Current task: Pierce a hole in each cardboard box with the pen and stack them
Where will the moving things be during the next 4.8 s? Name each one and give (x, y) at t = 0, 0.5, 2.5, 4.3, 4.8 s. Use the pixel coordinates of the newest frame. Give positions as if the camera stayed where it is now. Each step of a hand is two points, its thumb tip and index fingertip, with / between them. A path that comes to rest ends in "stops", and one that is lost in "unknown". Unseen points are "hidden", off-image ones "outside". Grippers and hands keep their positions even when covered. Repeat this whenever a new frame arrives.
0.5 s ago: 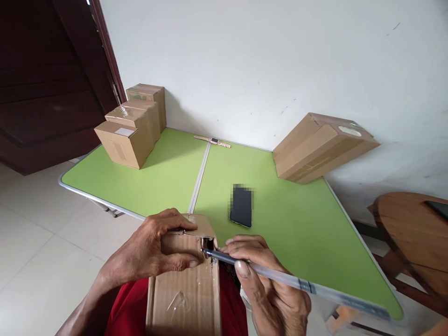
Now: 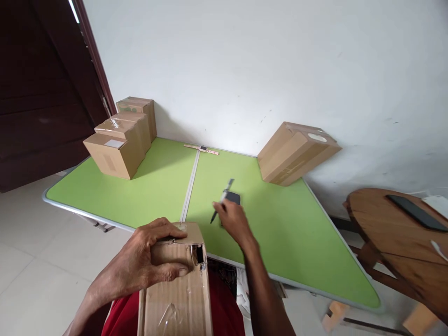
small cardboard box with a torn corner hole: (175, 285) (173, 276) (175, 291) (157, 223) (99, 207)
black and gray pen: (222, 201) (204, 203) stops
black smartphone: (234, 201) (234, 201) (260, 281) (248, 222) (248, 222)
left hand: (184, 267)/(189, 240) (181, 265)/(185, 242) (184, 260)/(186, 238) (126, 235)/(125, 203) (66, 231)/(85, 219)
right hand: (215, 203)/(217, 216) (210, 202)/(218, 204) (286, 271)/(225, 271) (166, 231)/(162, 225) (127, 170)/(112, 197)

